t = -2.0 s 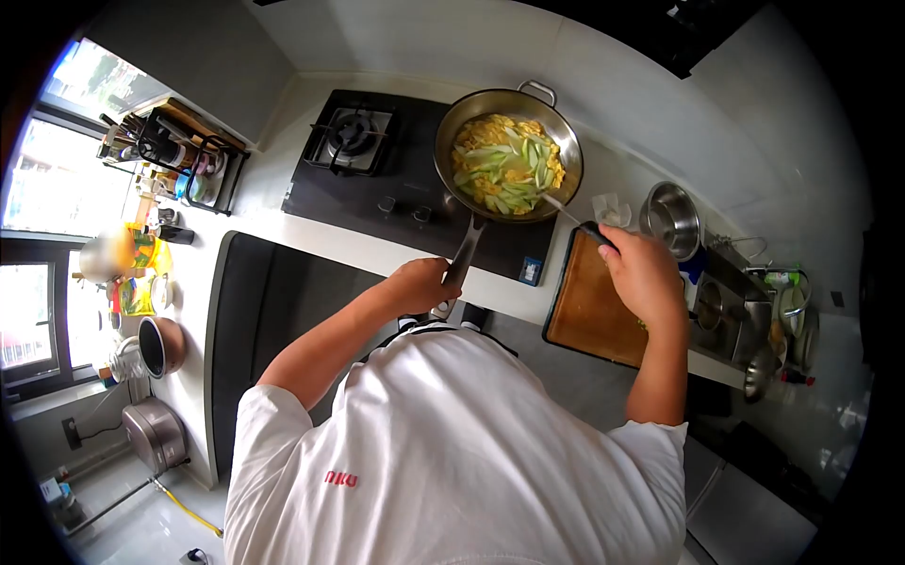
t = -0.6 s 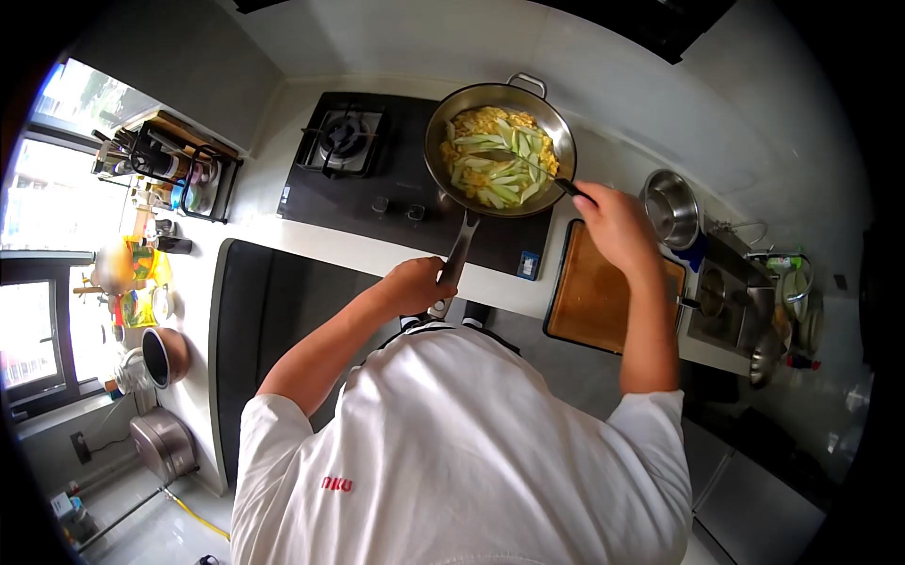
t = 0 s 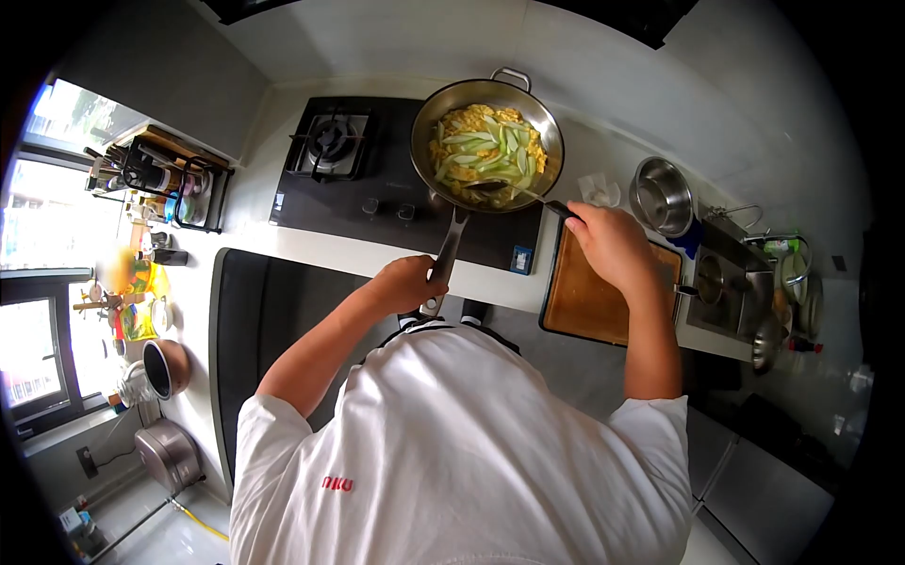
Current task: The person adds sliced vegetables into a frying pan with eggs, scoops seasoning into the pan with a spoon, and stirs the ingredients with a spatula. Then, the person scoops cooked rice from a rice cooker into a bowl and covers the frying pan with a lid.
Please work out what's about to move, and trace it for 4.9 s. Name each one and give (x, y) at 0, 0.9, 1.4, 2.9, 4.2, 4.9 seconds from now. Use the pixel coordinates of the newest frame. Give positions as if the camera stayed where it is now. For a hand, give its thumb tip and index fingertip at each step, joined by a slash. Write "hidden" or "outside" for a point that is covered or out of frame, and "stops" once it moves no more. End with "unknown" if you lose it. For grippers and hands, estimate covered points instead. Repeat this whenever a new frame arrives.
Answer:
metal spatula with black handle: (529, 194) (499, 154) (523, 142) (510, 157) (523, 177) (597, 235)
right hand: (572, 219)/(574, 202) (545, 191)/(539, 192) (561, 170)/(551, 175) (547, 222)/(548, 199) (602, 232)/(589, 218) (767, 310)/(756, 290)

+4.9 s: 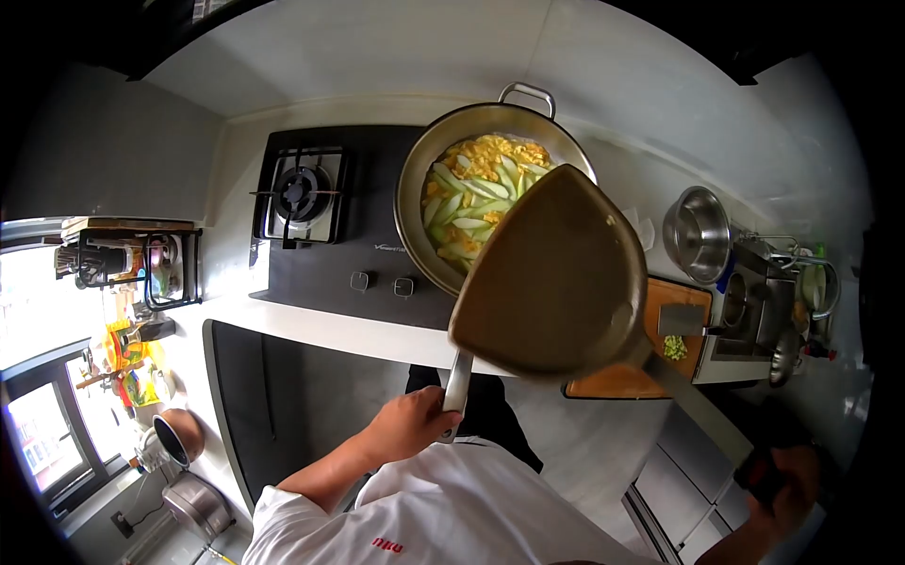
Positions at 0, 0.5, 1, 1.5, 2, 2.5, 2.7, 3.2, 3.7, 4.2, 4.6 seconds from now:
metal spatula with black handle: (643, 356) (617, 450) (626, 466) (619, 301) (656, 312) (634, 279) (634, 292) (607, 335) (724, 294) (702, 295) (558, 558)
left hand: (458, 417)/(442, 411) (458, 417)/(438, 415) (458, 415)/(439, 412) (457, 415)/(439, 413) (458, 417)/(442, 403) (459, 413)/(443, 399) (458, 413)/(441, 399) (456, 409)/(443, 395) (457, 414)/(440, 398) (426, 442)/(409, 424) (313, 485)/(322, 488)

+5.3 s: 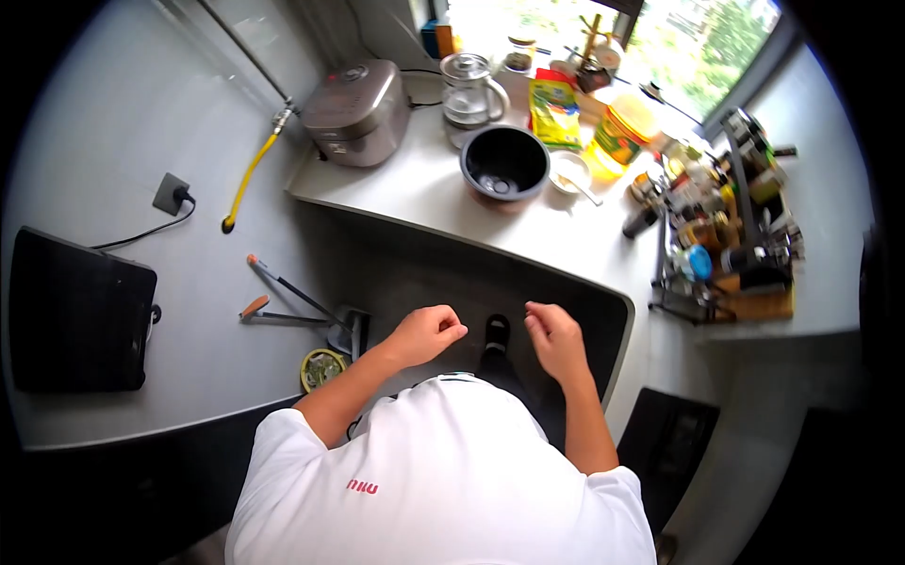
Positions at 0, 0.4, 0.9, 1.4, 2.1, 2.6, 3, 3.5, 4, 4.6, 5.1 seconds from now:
rice cooker lid: (349, 96) (349, 96) (349, 96) (353, 100) (348, 93) (360, 32) stops
small white bowl: (568, 174) (568, 174) (568, 174) (568, 174) (568, 174) (568, 174) (568, 174) (569, 173) (556, 110) (331, 87) (329, 85)
white rice paddle: (580, 188) (580, 188) (580, 188) (580, 188) (580, 188) (577, 184) (575, 182) (599, 176) (596, 98) (363, 62) (339, 78)
left hand: (464, 330)/(455, 332) (405, 226)/(407, 230) (329, 156)/(335, 156) (329, 151)/(334, 149) (324, 156)/(333, 154) (323, 165)/(335, 170) (363, 160)/(374, 168) (402, 143)/(410, 154) (447, 111)/(451, 109) (312, 93)/(322, 94) (321, 80)/(323, 86)
right hand: (534, 318)/(536, 305) (540, 169)/(540, 157) (365, 134)/(355, 112) (344, 129)/(341, 102) (331, 100)/(331, 77) (470, 46)/(480, 32) (583, 201)/(594, 199) (580, 189)/(578, 196) (580, 124)/(575, 130) (367, 74)/(371, 83) (367, 77)/(352, 69)

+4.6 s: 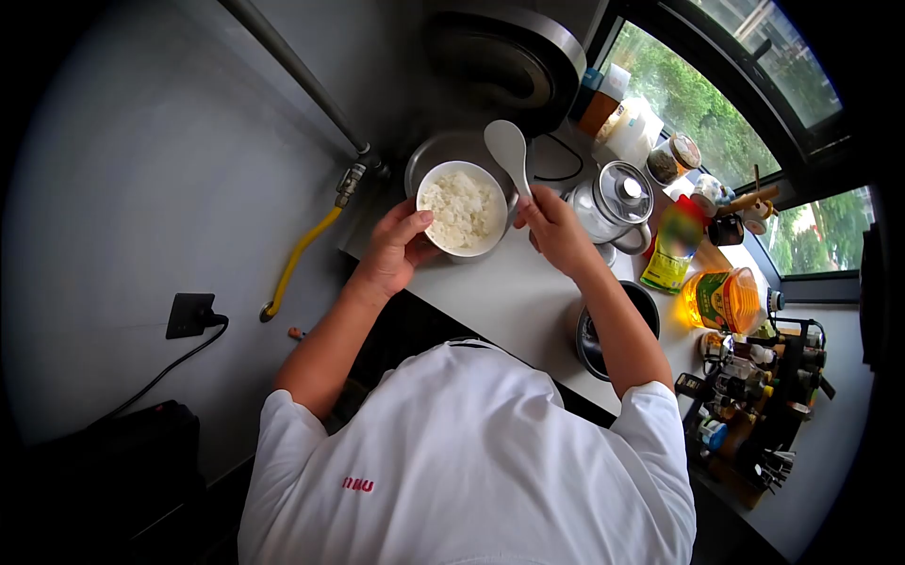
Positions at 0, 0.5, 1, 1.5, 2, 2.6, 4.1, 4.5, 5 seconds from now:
small white bowl: (461, 208) (444, 162) (450, 162) (443, 163) (438, 171) (418, 170) (435, 162) (445, 155) (445, 151)
white rice paddle: (513, 160) (470, 173) (460, 176) (468, 175) (507, 162) hidden (483, 179) (451, 174) (458, 174)
left hand: (429, 214)/(436, 195) (433, 157)/(427, 150) (444, 152)/(433, 154) (453, 149)/(431, 155) (435, 160)/(409, 159) (414, 161)/(395, 162) (431, 160)/(418, 146) (420, 149)/(420, 145) (431, 155)/(419, 129)
right hand: (521, 200)/(518, 207) (518, 198)/(497, 173) (494, 203)/(475, 176) (510, 208)/(500, 185) (533, 183)/(527, 180) (501, 175)/(501, 170) (506, 198)/(497, 180) (479, 194)/(468, 187) (493, 193)/(483, 182)

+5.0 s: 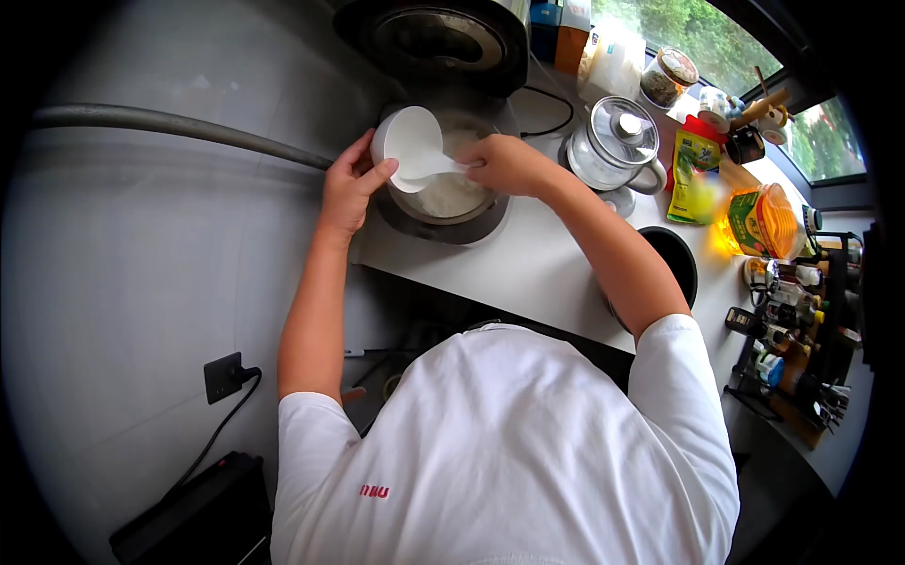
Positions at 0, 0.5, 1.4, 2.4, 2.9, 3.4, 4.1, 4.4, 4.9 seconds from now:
small white bowl: (407, 148) (388, 152) (361, 175) (359, 179) (363, 180) (364, 179) (549, 250) (545, 245) (544, 242)
white rice paddle: (431, 167) (472, 144) hidden (467, 171) (472, 171) (459, 176) (561, 258) (550, 252) (540, 244)
left hand: (393, 159)/(377, 132) (390, 167)/(359, 137) (358, 191)/(333, 164) (352, 195)/(332, 166) (359, 197)/(336, 167) (355, 192)/(338, 166) (520, 256)/(528, 243) (525, 256)/(530, 247) (533, 275)/(526, 271)
right hand: (475, 175)/(462, 165) (507, 159)/(497, 151) (460, 148)/(461, 145) (488, 161)/(499, 168) (494, 157)/(498, 156) (480, 171)/(483, 168) (602, 276)/(592, 264) (578, 278)/(576, 266) (563, 271)/(562, 254)

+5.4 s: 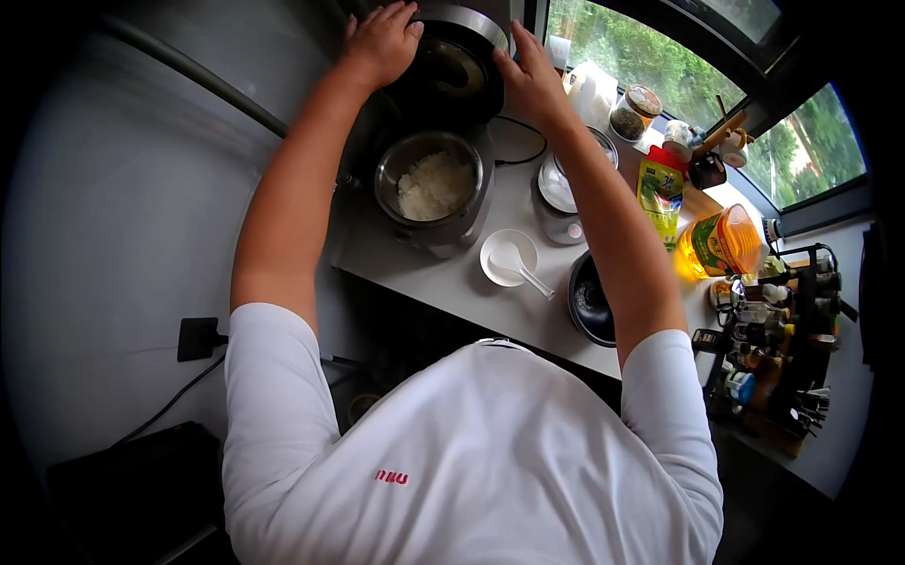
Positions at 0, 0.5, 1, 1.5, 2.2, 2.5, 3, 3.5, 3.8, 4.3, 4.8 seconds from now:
rice cooker lid: (444, 59) (415, 154) (424, 169) (436, 175) stops
left hand: (416, 26)/(409, 9) (387, 209)/(378, 177) (413, 253)/(395, 227) (472, 333)/(478, 313) (562, 524)/(561, 513) outside outside outside outside outside outside
right hand: (495, 51)/(507, 25) (473, 206)/(449, 171) (478, 250)/(450, 223) (485, 342)/(498, 311) outside outside outside outside outside outside outside

